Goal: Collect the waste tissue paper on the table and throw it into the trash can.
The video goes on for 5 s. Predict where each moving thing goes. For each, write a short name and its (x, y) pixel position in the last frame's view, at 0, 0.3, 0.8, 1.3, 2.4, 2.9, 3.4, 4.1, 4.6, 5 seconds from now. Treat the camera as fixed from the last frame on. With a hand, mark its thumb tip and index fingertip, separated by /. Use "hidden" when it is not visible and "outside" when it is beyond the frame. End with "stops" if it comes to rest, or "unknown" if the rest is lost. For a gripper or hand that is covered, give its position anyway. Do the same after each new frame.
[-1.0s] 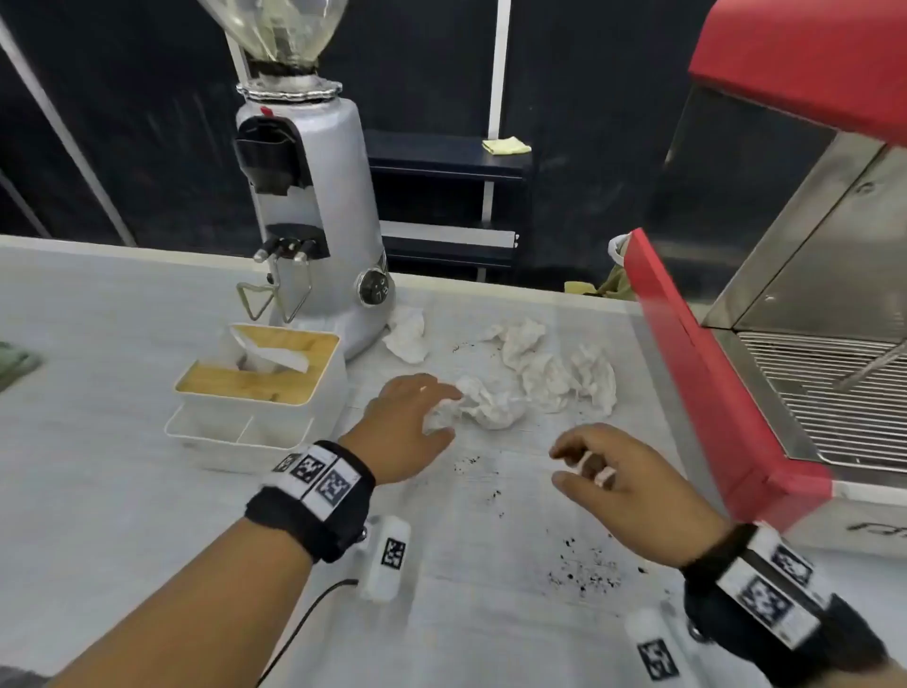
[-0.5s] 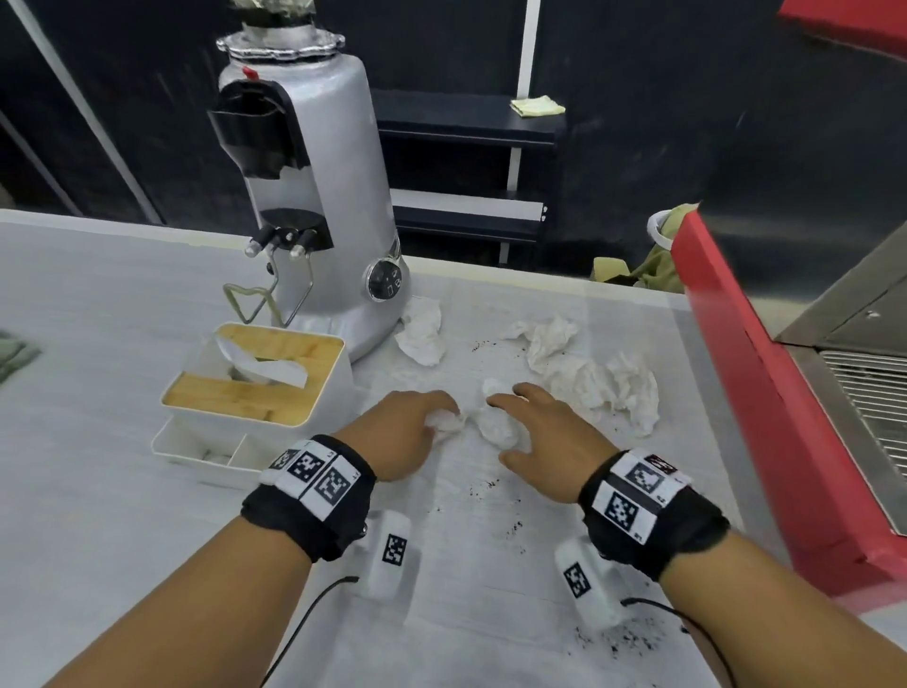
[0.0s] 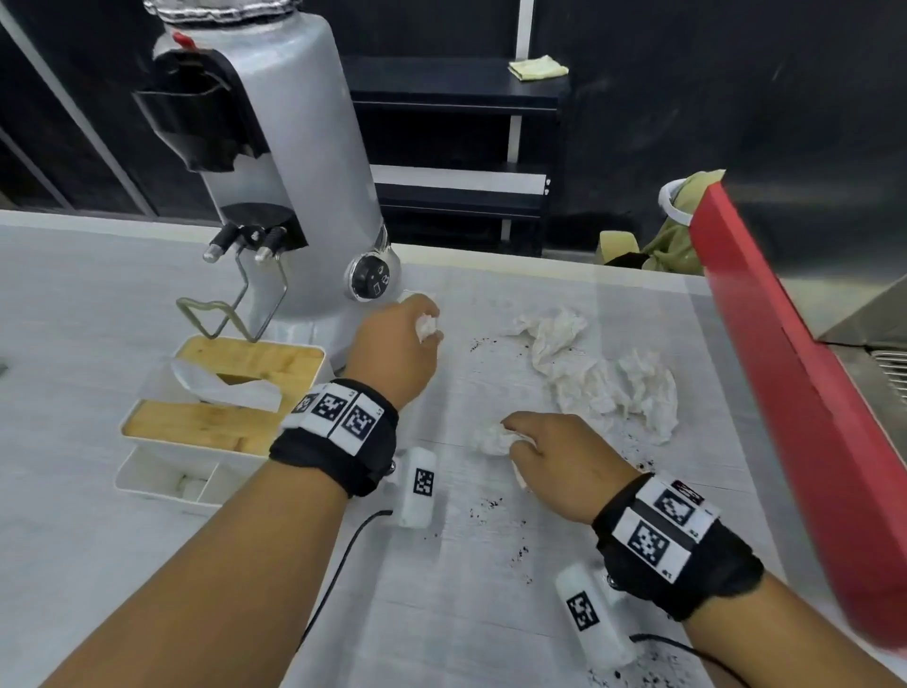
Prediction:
crumpled white tissue: (499, 441) (543, 434) hidden hidden hidden hidden hidden hidden hidden hidden
crumpled white tissue: (429, 334) (437, 332) (456, 335) hidden hidden hidden hidden hidden hidden hidden
crumpled white tissue: (584, 384) (584, 384) (584, 384) (582, 384) (674, 439) (711, 475) (743, 507) outside hidden hidden
crumpled white tissue: (649, 393) (649, 393) (649, 393) (649, 393) (649, 393) (642, 416) (628, 423) outside outside hidden
left hand: (442, 329)/(435, 306) (447, 342)/(439, 301) (479, 324)/(447, 336) (563, 351)/(564, 308) (592, 338)/(582, 337) (646, 399)/(625, 391) (636, 423)/(615, 421) outside unknown
right hand: (518, 438)/(501, 434) (540, 401)/(587, 449) (576, 408)/(589, 383) (564, 403)/(566, 395) (676, 429)/(716, 449) (679, 464)/(696, 436) (703, 485)/(707, 473) outside unknown

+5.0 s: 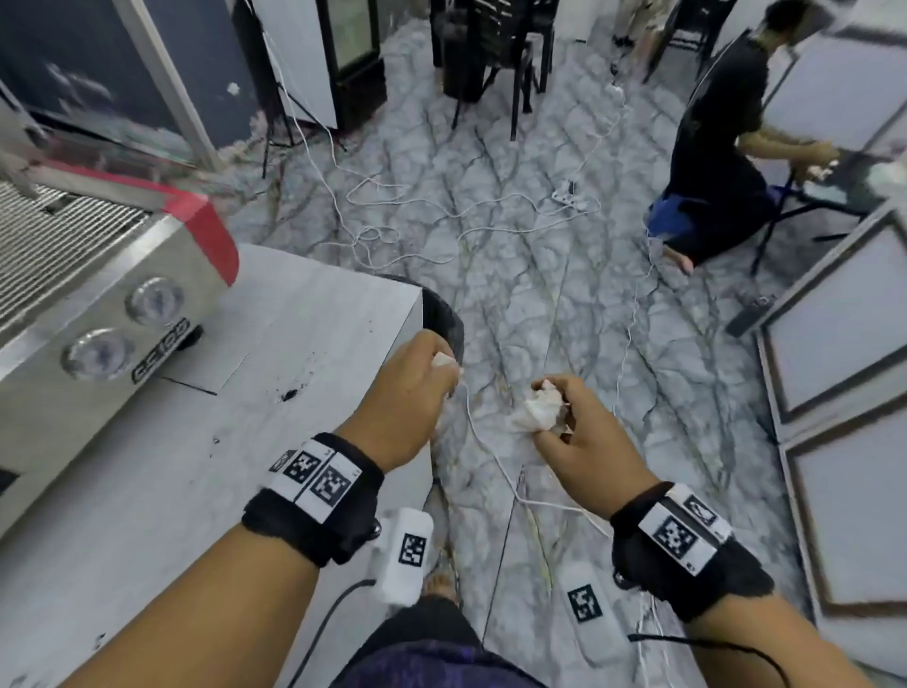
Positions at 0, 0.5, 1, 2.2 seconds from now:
crumpled white tissue: (540, 409) (495, 234) (441, 189) (420, 321)
crumpled white tissue: (445, 362) (428, 196) (399, 173) (411, 331)
left hand: (450, 367)/(451, 374) (435, 193)/(439, 190) (408, 169)/(399, 164) (411, 325)/(402, 339)
right hand: (531, 423)/(530, 390) (495, 246)/(487, 218) (442, 194)/(430, 180) (424, 313)/(418, 319)

